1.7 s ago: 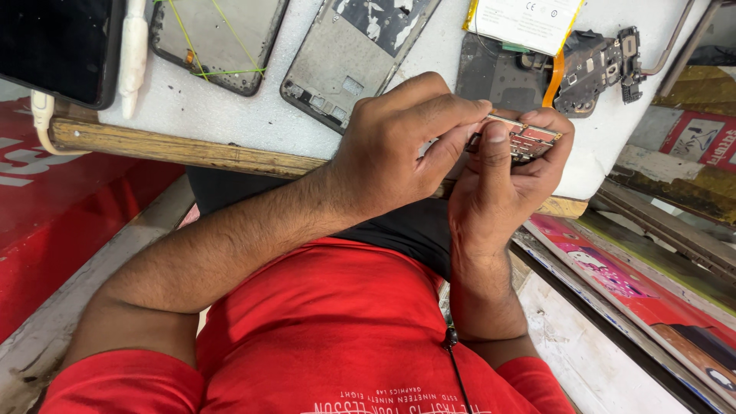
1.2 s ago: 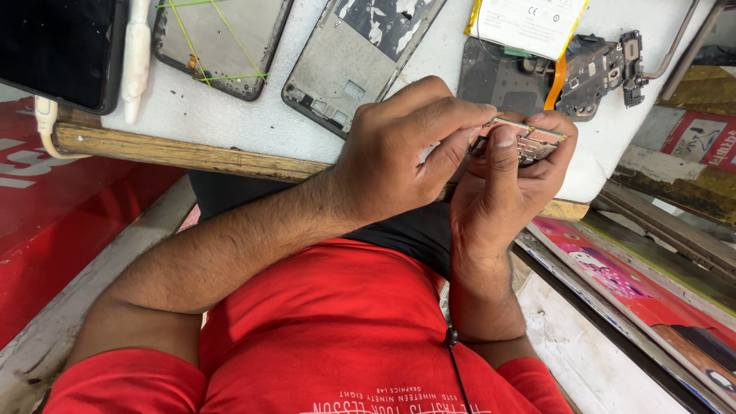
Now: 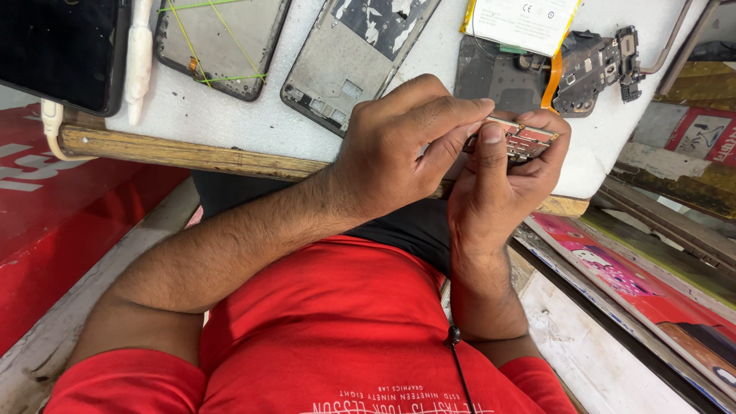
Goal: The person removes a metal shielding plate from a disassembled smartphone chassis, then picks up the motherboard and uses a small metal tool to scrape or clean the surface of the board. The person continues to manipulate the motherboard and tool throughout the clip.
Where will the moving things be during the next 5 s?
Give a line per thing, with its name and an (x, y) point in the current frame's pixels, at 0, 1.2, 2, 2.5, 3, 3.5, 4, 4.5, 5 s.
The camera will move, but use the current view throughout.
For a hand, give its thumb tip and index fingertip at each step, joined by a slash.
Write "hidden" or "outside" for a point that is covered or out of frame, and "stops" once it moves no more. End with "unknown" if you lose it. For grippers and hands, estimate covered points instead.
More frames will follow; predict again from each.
copper-shielded smartphone motherboard: (514, 138) (518, 138) (517, 131) (507, 137) (522, 121) (514, 127) (519, 126) (512, 129) (519, 123)
left hand: (474, 121)/(485, 102) (471, 122)/(497, 106) (481, 125)/(490, 97) (487, 101)/(485, 92) (495, 104)/(499, 84) (489, 102)/(492, 82) (494, 111)/(500, 95) (497, 104)/(494, 84) (496, 123)/(493, 109)
right hand: (496, 128)/(521, 127) (500, 125)/(529, 123) (525, 145)/(542, 109) (505, 145)/(525, 107) (530, 130)/(541, 96) (519, 139)/(533, 105) (527, 134)/(538, 102) (516, 142)/(529, 107) (517, 137)/(534, 106)

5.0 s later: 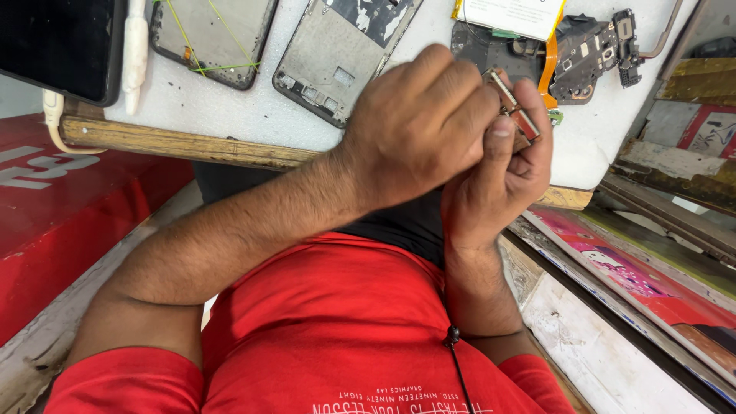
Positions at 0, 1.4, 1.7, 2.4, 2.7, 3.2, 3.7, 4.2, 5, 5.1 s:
copper-shielded smartphone motherboard: (506, 112) (565, 125) (560, 124) (556, 125) (557, 125) (554, 126) (554, 125) (553, 121) (535, 123) (533, 121)
left hand: (482, 112)/(477, 97) (426, 88)/(439, 70) (434, 80)/(446, 62) (441, 76)/(456, 58) (438, 76)/(447, 63) (441, 70)/(430, 55) (421, 95)/(431, 85) (431, 158)/(432, 151) (441, 142)/(412, 133) (437, 137)/(424, 114)
right hand: (506, 127)/(522, 95) (585, 137)/(602, 100) (578, 135)/(594, 102) (574, 137)/(586, 104) (573, 136)/(588, 103) (572, 136)/(585, 101) (574, 135)/(582, 99) (573, 130)/(583, 94) (568, 129)/(596, 77) (567, 128)/(594, 73)

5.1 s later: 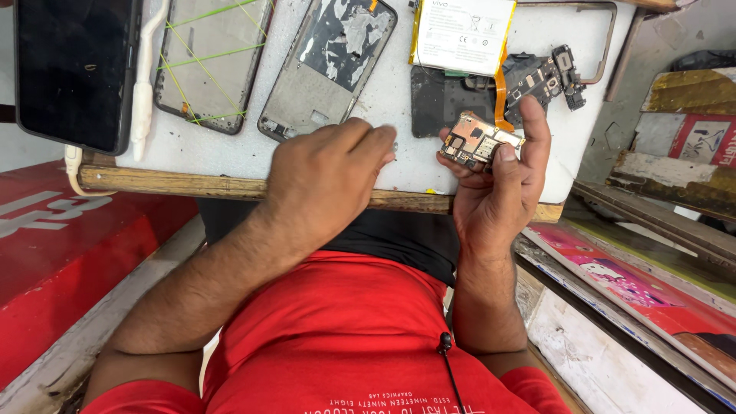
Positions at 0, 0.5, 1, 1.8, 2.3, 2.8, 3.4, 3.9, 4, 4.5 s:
copper-shielded smartphone motherboard: (481, 144) (478, 152) (479, 162) (481, 163) (476, 167) (471, 167) (463, 168) (463, 170) (464, 171) (481, 173)
left hand: (393, 164)/(379, 145) (393, 165)/(403, 140) (443, 163)/(439, 142) (447, 159)/(448, 140) (441, 156)/(445, 139) (437, 153)/(440, 140) (423, 143)/(433, 139) (440, 157)/(433, 152) (444, 159)/(440, 148) (444, 178)/(446, 145)
right hand: (508, 148)/(529, 99) (489, 159)/(526, 106) (489, 168)/(504, 153) (478, 168)/(504, 156) (473, 170)/(489, 152) (468, 168)/(483, 155) (458, 167)/(471, 157) (461, 172)/(475, 161) (465, 171)/(478, 162) (482, 174)/(491, 160)

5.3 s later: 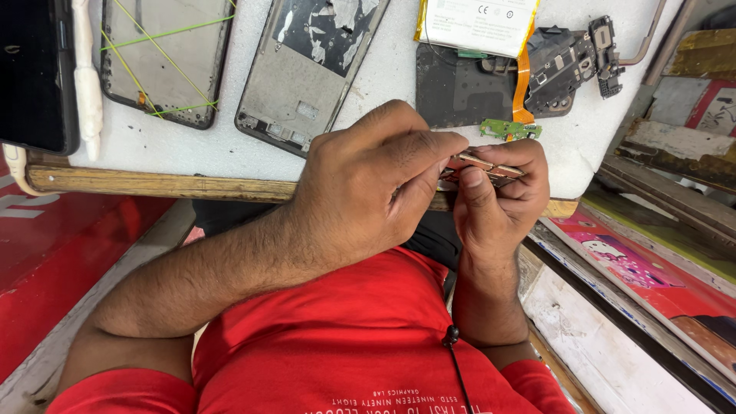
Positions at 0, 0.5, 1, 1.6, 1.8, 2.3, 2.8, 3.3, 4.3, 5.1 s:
copper-shielded smartphone motherboard: (484, 169) (472, 171) (471, 169) (469, 176) (471, 176) (470, 174) (470, 174) (475, 176) (488, 179) (490, 181)
left hand: (435, 157)/(455, 139) (422, 154)/(440, 147) (425, 157)/(431, 152) (430, 164)/(420, 165) (434, 166)/(425, 165) (433, 169)/(423, 162) (437, 169)/(420, 163) (444, 171)/(436, 161) (449, 190)/(462, 165) (449, 188)/(464, 166)
right hand: (475, 170)/(490, 156) (463, 171)/(480, 159) (456, 172)/(472, 160) (458, 174)/(474, 163) (460, 175)/(475, 164) (460, 175)/(477, 163) (460, 176)/(477, 166) (468, 179)/(483, 165) (488, 187)/(503, 165) (488, 186)/(503, 174)

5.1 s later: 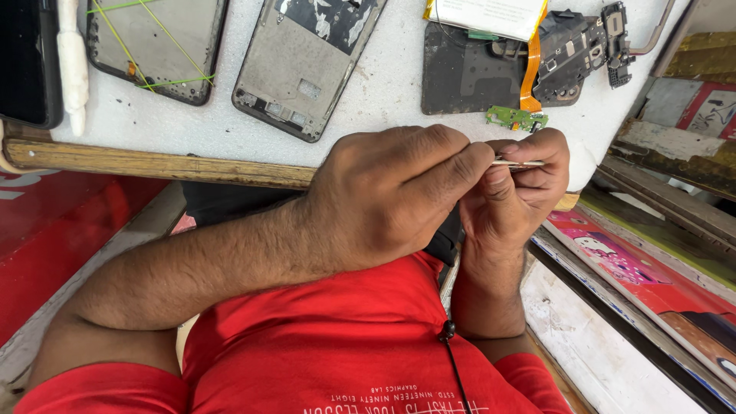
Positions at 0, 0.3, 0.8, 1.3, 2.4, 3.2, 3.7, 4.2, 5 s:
copper-shielded smartphone motherboard: (504, 166) (501, 165) (501, 166) (494, 166) (505, 162) (505, 163) (508, 168) (509, 163) (446, 130)
left hand: (463, 171)/(482, 147) (470, 166)/(478, 145) (460, 164)/(482, 137) (449, 153)/(463, 155) (450, 166)/(483, 141) (458, 167)/(473, 149) (473, 176)/(484, 162) (486, 168)/(491, 158) (425, 132)/(420, 125)
right hand: (499, 172)/(514, 162) (498, 170)/(514, 153) (493, 171)/(510, 155) (484, 171)/(503, 155) (507, 167)/(519, 151) (507, 168)/(520, 152) (507, 172)/(523, 153) (513, 168)/(524, 148) (439, 133)/(466, 131)

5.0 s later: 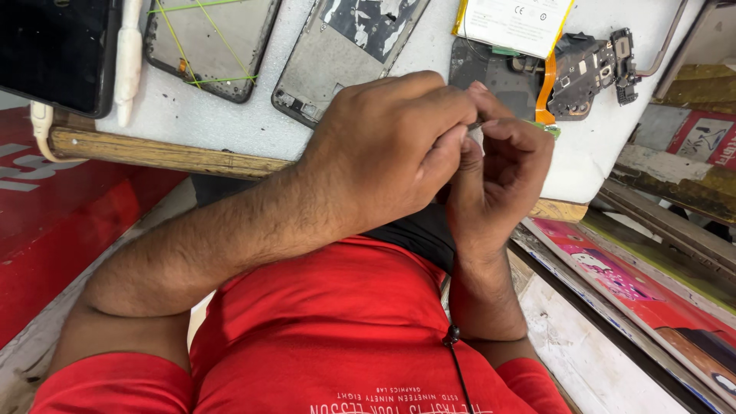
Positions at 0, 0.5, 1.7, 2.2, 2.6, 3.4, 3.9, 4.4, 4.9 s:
copper-shielded smartphone motherboard: (475, 130) (484, 127) (487, 136) (485, 134) (484, 133) hidden hidden (496, 130) hidden
left hand: (457, 130)/(453, 124) (461, 128)/(466, 115) (461, 142)/(476, 125) (465, 138)/(474, 128) (452, 123)/(468, 115) (492, 142)/(475, 136) (457, 149)/(486, 125) (475, 133)/(481, 117) (483, 142)/(472, 136)
right hand: (465, 134)/(492, 133) (480, 131)/(504, 137) (486, 133)/(505, 137) (484, 133)/(507, 138) (485, 132)/(509, 138) (494, 134)/(510, 136) (489, 132)/(510, 137) (489, 131)/(512, 135) (495, 135)/(513, 138)

